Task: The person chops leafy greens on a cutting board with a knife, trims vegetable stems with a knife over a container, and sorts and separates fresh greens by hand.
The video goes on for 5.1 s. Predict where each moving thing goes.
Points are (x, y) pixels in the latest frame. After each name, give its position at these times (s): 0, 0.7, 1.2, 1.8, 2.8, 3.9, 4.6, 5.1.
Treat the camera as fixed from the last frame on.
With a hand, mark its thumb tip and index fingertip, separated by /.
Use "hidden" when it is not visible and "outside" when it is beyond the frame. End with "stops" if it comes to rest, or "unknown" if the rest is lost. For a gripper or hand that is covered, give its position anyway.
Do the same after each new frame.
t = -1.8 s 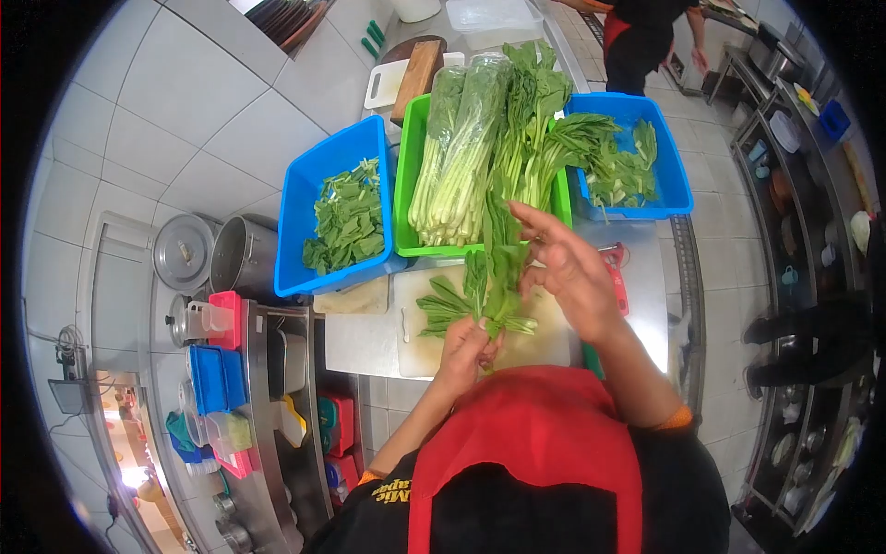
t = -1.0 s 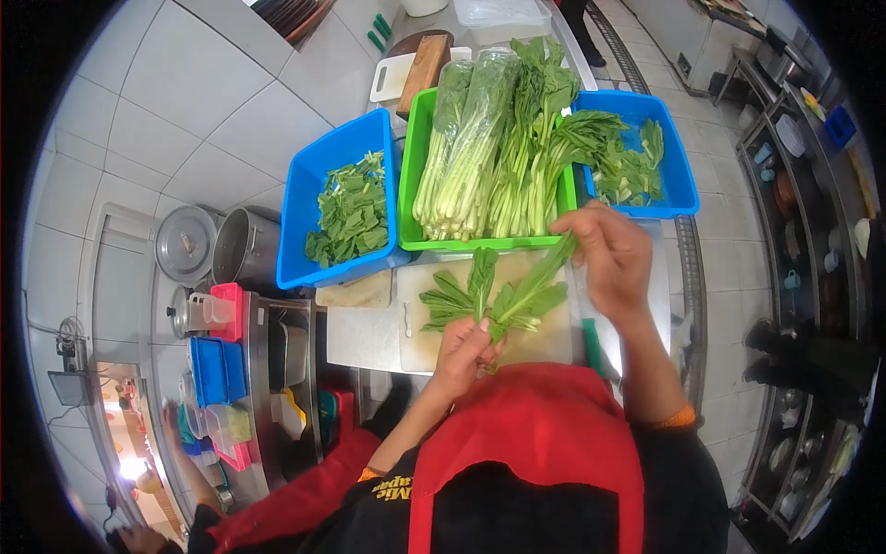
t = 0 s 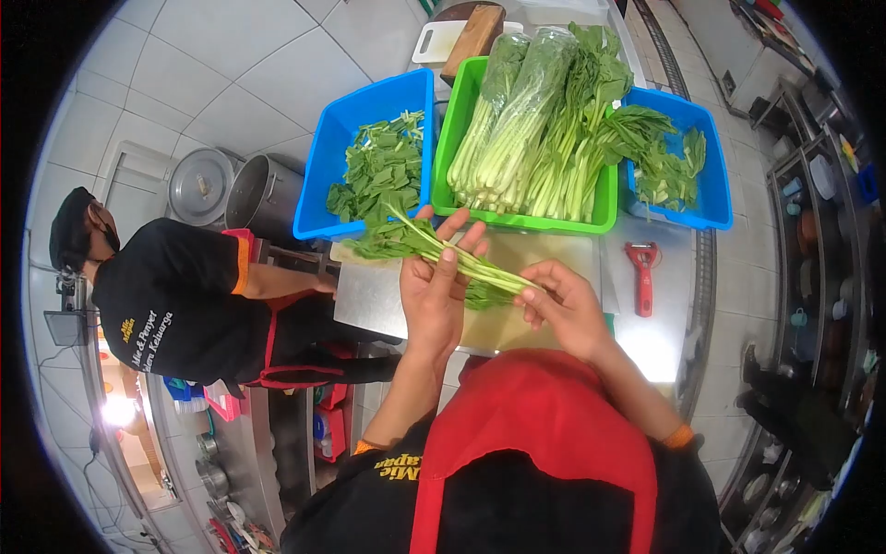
bunch of leafy greens: (446, 253) (479, 256) (477, 258) (471, 260) (425, 265) (431, 258) (474, 278) (496, 283)
left hand: (455, 242)/(432, 205) (487, 253)/(504, 245) (472, 249)/(476, 223) (468, 251)/(484, 238) (402, 252)/(413, 238) (481, 275)/(454, 233) (500, 287)/(499, 273) (516, 294)/(514, 286)
right hand: (524, 287)/(518, 274) (578, 251)/(569, 260) (540, 284)/(543, 274) (536, 281)/(544, 274) (652, 177)/(660, 154) (527, 272)/(530, 279) (545, 282)/(544, 282) (536, 291)/(540, 287)

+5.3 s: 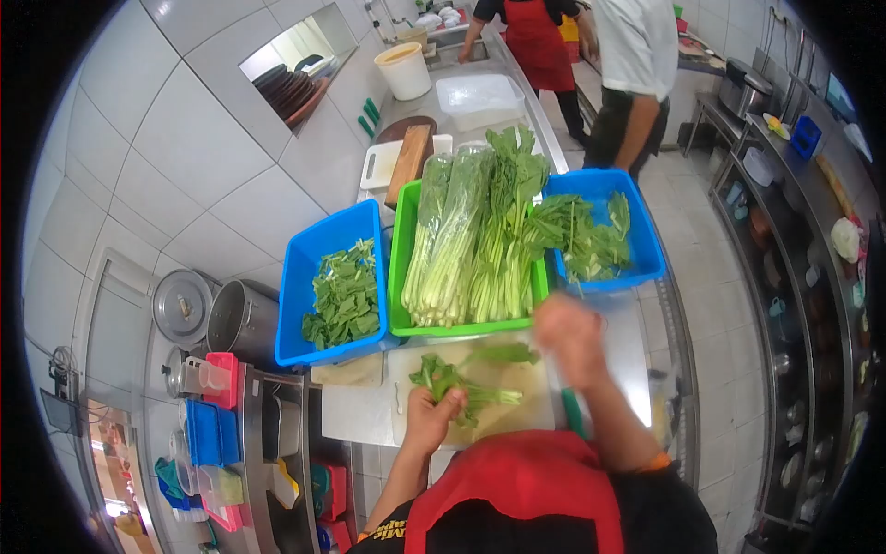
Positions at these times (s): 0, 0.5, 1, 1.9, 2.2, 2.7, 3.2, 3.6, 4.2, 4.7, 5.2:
bunch of leafy greens: (443, 382) (416, 375) (398, 401) (370, 406) (375, 405) (390, 403) (367, 419) (411, 405) (455, 395) (458, 396) (448, 398)
pile of leafy green stalks: (487, 396) (487, 396) (487, 396) (487, 396) (487, 396) (487, 396) (487, 396) (487, 396) (487, 396) (431, 379) (437, 385)
left hand: (460, 385)/(463, 388) (425, 366)/(436, 362) (374, 385)/(383, 362) (346, 396)/(352, 378) (350, 391)/(360, 375) (368, 388)/(381, 373) (343, 408)/(351, 396) (385, 390)/(387, 379) (446, 399)/(445, 385) (449, 400)/(448, 386) (393, 389)/(392, 388)
right hand: (545, 320)/(542, 331) (444, 384)/(433, 358) (510, 383)/(500, 377) (534, 373)/(522, 364) (531, 378)/(519, 373) (514, 397)/(497, 380) (508, 397)/(504, 383) (469, 418)/(466, 411) (506, 390)/(505, 383) (488, 376)/(490, 373) (498, 402)/(490, 370)

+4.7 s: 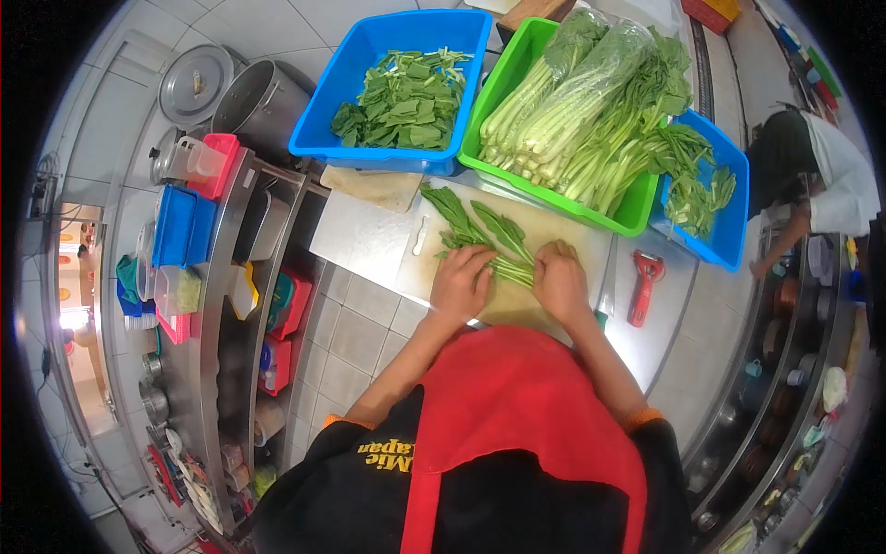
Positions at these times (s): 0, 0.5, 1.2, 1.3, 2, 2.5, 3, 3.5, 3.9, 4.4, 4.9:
pile of leafy green stalks: (491, 235) (485, 244) (484, 246) (477, 239) (475, 233) (483, 235) (485, 230) (500, 244) (528, 263) stops
bunch of long-stemmed leafy greens: hidden hidden hidden hidden hidden hidden hidden hidden hidden (621, 140) (642, 116)
left hand: (488, 267)/(495, 249) (424, 225)/(421, 223) (460, 244)/(450, 234) (459, 249)/(452, 234) (461, 232)/(455, 233) (471, 220)/(468, 216) (488, 235)/(480, 245) (487, 231)/(495, 207) (514, 222)/(515, 181) (609, 184)/(603, 156) (620, 138)/(609, 104)
right hand: (538, 259)/(542, 257) (534, 292)/(545, 254) (517, 267)/(519, 253) (496, 254)/(500, 245) (495, 235)/(497, 229) (497, 234)/(498, 236) (499, 250)/(495, 244) (515, 245)/(504, 228) (734, 207)/(725, 206) (649, 207)/(675, 187) (648, 208)/(660, 190)

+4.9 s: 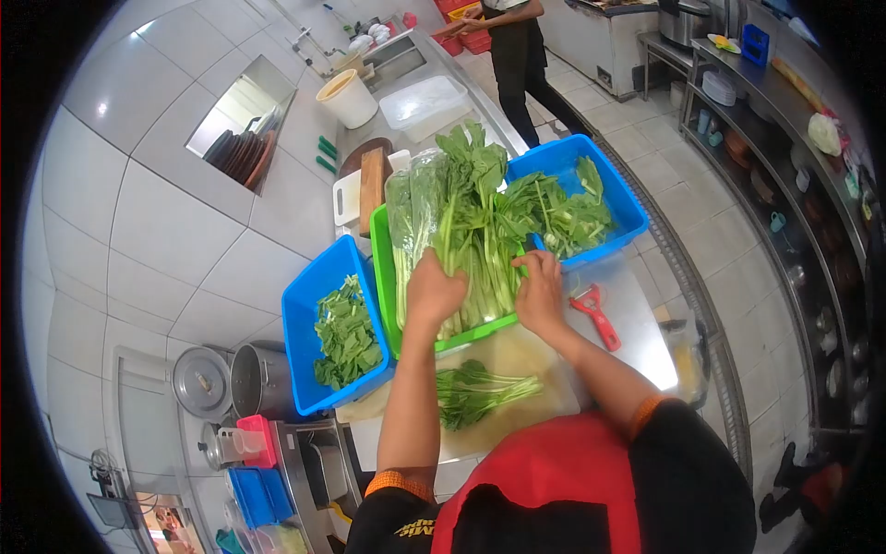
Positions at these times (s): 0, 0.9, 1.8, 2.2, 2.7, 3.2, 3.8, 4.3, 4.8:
bunch of long-stemmed leafy greens: (457, 235) (433, 280) (409, 322) (440, 352) (446, 349) (449, 350) (442, 358) (428, 369) (468, 372)
left hand: (456, 267)/(433, 252) (418, 299)/(419, 297) (412, 355)/(410, 345) (465, 364)/(460, 355) (473, 355)/(473, 348) (479, 358)/(487, 355) (473, 370)/(479, 360) (468, 398)/(472, 388) (489, 401)/(485, 388)
right hand: (528, 278)/(521, 260) (481, 351)/(472, 330) (484, 264)/(472, 252) (487, 353)/(487, 332) (512, 349)/(504, 335) (489, 345)/(489, 339) (557, 147)/(555, 129) (434, 430)/(411, 417) (476, 375)/(476, 368)

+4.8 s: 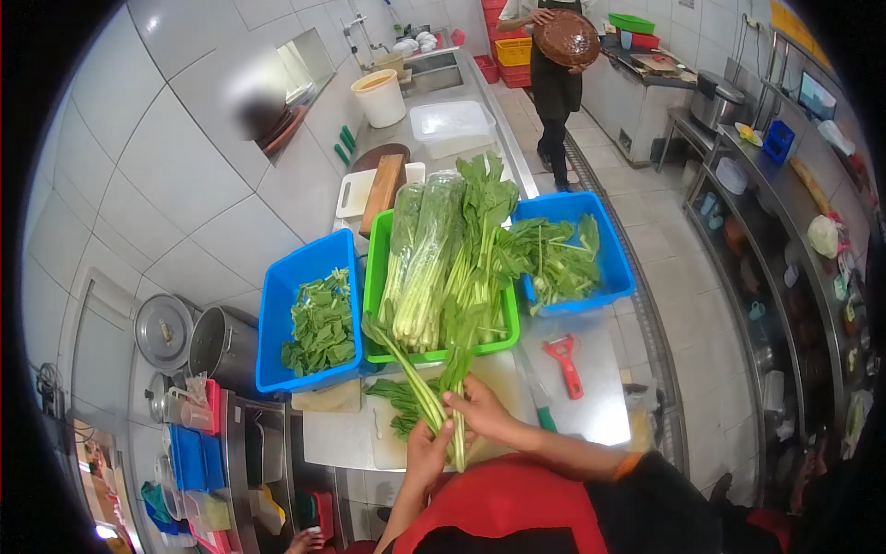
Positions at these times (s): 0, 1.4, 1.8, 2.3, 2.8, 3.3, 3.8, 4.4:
bunch of long-stemmed leafy greens: (438, 388) (404, 407) (425, 385) (445, 371) (473, 380) (463, 389) (478, 394) (493, 381)
left hand: (451, 419)/(449, 407) (397, 409)/(416, 405) (473, 403)/(460, 361) (457, 365)/(450, 343) (456, 387)/(484, 375) (448, 396)/(482, 373) (474, 411)/(500, 391) (472, 412)/(477, 375)
right hand: (444, 393)/(445, 386) (675, 344)/(679, 318) (488, 415)/(473, 396) (504, 404)/(496, 360) (542, 343)/(529, 336) (540, 318)/(530, 330) (524, 321)/(513, 320) (557, 295)/(553, 270)

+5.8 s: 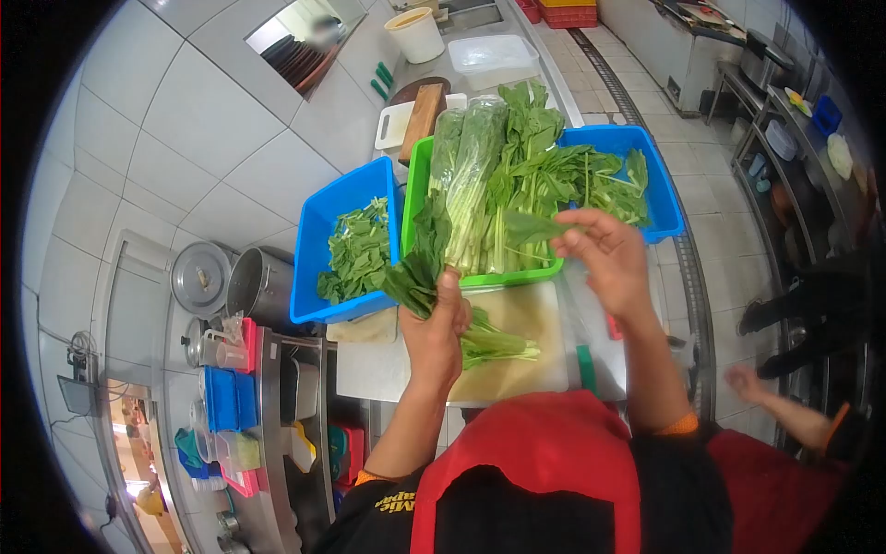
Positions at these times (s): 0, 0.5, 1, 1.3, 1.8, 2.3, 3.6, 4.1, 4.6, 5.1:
bunch of long-stemmed leafy greens: (431, 277) (480, 281) (486, 301) (429, 300) (350, 295) (375, 296) (386, 333) (381, 341) (437, 378) (460, 346)
left hand: (458, 276)/(451, 264) (479, 299)/(471, 276) (491, 325)/(489, 322) (421, 287)/(454, 291) (308, 257)/(324, 253) (296, 283)/(324, 256) (322, 287)/(349, 268) (302, 305)/(357, 300) (373, 356)/(381, 354) (399, 324)/(390, 307)
right hand: (569, 227)/(558, 216) (514, 283)/(510, 274) (513, 326)/(517, 320) (615, 228)/(610, 224) (545, 291)/(553, 243) (465, 338)/(457, 324) (511, 372)/(506, 383) (510, 378)/(505, 378) (539, 373)/(535, 365) (524, 325)/(526, 320)

